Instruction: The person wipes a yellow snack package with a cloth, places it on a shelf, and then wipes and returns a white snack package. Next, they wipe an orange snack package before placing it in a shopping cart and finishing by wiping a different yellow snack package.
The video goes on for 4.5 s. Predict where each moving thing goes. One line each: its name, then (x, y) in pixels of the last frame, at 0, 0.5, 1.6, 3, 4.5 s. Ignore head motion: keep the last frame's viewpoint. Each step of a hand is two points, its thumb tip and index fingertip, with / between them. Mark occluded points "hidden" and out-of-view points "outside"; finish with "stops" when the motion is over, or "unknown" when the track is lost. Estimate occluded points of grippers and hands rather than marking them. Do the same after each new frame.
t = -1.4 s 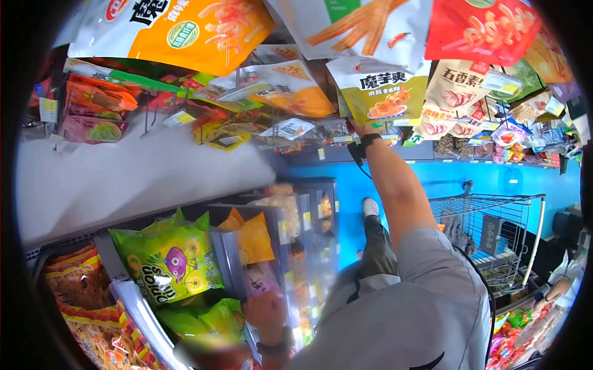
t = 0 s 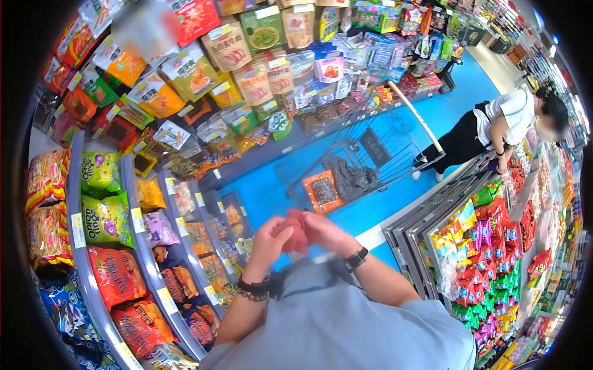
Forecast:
orange snack package with clear window: (322, 191) (322, 191) (325, 185) (371, 180) (438, 287)
red cloth: (295, 231) (406, 227) (378, 230) (434, 184) (443, 246)
left hand: (291, 229)/(290, 225) (360, 220)/(358, 218) (321, 198)/(317, 201) (353, 185)/(361, 174) (440, 265)/(448, 246)
right hand: (309, 213)/(291, 217) (417, 228)/(411, 225) (386, 233)/(385, 235) (428, 206)/(427, 199) (435, 262)/(450, 231)

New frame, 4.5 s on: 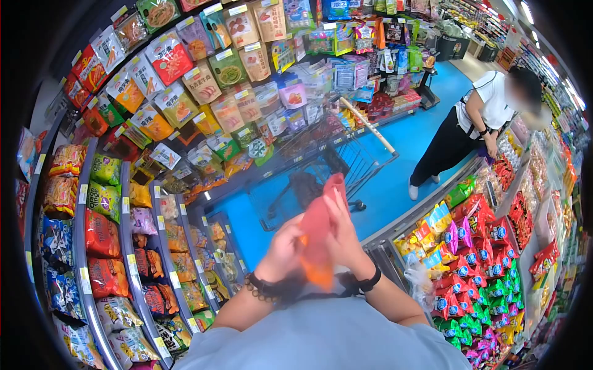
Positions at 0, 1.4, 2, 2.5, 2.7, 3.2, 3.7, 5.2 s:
orange snack package with clear window: (316, 254) (326, 197) (325, 191) (322, 190) (315, 192) (328, 194) (309, 196) (306, 168)
red cloth: (323, 213) (352, 187) (367, 193) (363, 174) (346, 173) (323, 176) (329, 174) (317, 202)
left hand: (303, 223)/(322, 209) (289, 194)/(307, 187) (296, 195)/(304, 186) (301, 195)/(311, 189) (313, 195)/(322, 189) (312, 205)/(322, 192) (301, 212)/(311, 201) (284, 181)/(288, 172)
right hand: (320, 231)/(325, 195) (333, 220)/(343, 177) (367, 189)/(364, 185) (366, 177)/(360, 167) (339, 182)/(335, 168) (316, 205)/(315, 165) (321, 197)/(317, 173) (308, 229)/(300, 204)

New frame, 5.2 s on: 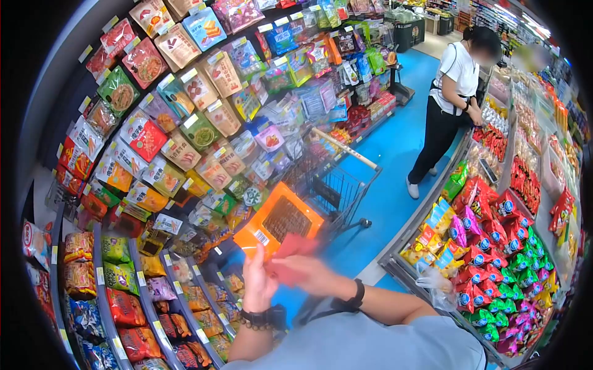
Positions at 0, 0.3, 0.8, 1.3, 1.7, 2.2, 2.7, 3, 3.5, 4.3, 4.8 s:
orange snack package with clear window: (281, 222) (289, 217) (299, 238) (300, 233) (294, 226) (308, 217) (289, 226) (312, 229) (308, 246) (293, 241) (279, 228)
red cloth: (293, 254) (304, 245) (321, 232) (357, 222) (349, 239) (345, 243) (310, 235) (303, 236) (306, 231) (291, 237) (303, 233)
left hand: (258, 243)/(261, 233) (266, 242)/(274, 232) (274, 258)/(289, 241) (256, 247)/(265, 234) (253, 247)/(259, 232) (279, 247)/(269, 233) (277, 242)/(288, 220) (286, 247)/(293, 227) (304, 273)/(291, 231) (300, 264)/(289, 235) (289, 258)/(276, 233)
right hand: (291, 280)/(277, 261) (285, 277)/(289, 236) (308, 255)/(315, 215) (347, 220)/(349, 208) (361, 209)/(344, 203) (355, 209)/(334, 203) (300, 248)/(304, 217) (293, 263)/(291, 222) (298, 245)/(294, 217) (296, 266)/(280, 239) (298, 266)/(289, 237)

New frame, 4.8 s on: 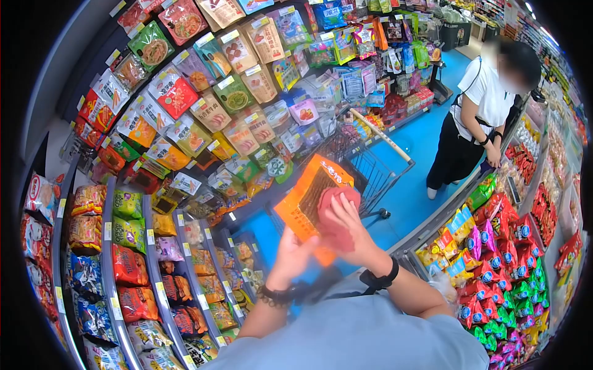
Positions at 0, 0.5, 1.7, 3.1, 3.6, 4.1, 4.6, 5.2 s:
orange snack package with clear window: (313, 205) (326, 214) (325, 213) (213, 224) (205, 217) (207, 203) (209, 174) (198, 171)
red cloth: (337, 216) (331, 216) (387, 210) (252, 211) (215, 203) hidden hidden hidden
left hand: (318, 239)/(309, 211) (329, 243)/(322, 213) (302, 224)/(300, 215) (197, 251)/(197, 240) (184, 245)/(180, 238) (157, 218)/(155, 215) (147, 216)/(147, 215) (150, 217)/(151, 217)
right hand: (325, 249)/(322, 217) (327, 247)/(315, 217) (381, 202)/(377, 194) (242, 208)/(243, 203) (212, 204)/(211, 201) (214, 197)/(212, 195) (210, 165)/(213, 166) (204, 165)/(203, 165)

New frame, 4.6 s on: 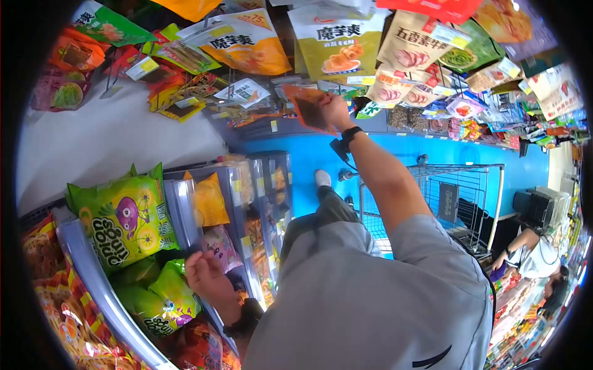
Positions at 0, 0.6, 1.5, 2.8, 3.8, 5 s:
orange snack package with clear window: (310, 109) (291, 93) (292, 95) (295, 99) hidden (291, 80)
red cloth: hidden hidden hidden hidden (329, 91) (277, 327)
red puffed snack bag: (199, 347) (199, 347) (199, 347) (199, 347) (199, 347) (221, 347)
left hand: (201, 258)/(198, 254) (206, 255)/(208, 253) (207, 256)/(207, 253) (207, 255)/(206, 252) (208, 256)/(208, 253) (267, 365)/(237, 356)
right hand: (323, 96)/(323, 98) (309, 89)/(306, 87) (312, 80)/(312, 82) (315, 82)/(313, 83) (322, 91)/(324, 90) (272, 327)/(265, 323)

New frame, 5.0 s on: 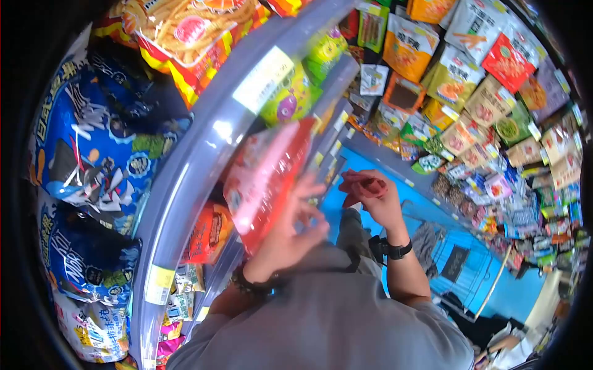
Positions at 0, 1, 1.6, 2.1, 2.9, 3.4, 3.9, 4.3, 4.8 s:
red cloth: (361, 187) (438, 305) (450, 325) (449, 327) (446, 326) (446, 325) (445, 322) (447, 320) (449, 319)
red puffed snack bag: (267, 180) (234, 169) stops
left hand: (323, 223)/(310, 176) (333, 261)/(338, 247) unknown
right hand: (356, 186)/(353, 175) (442, 303)/(445, 294) (450, 322)/(453, 316) (450, 325)/(452, 318) (446, 324)/(449, 318) (447, 323)/(451, 317) (445, 320)/(448, 313) (447, 319)/(449, 312) (451, 317)/(453, 310)

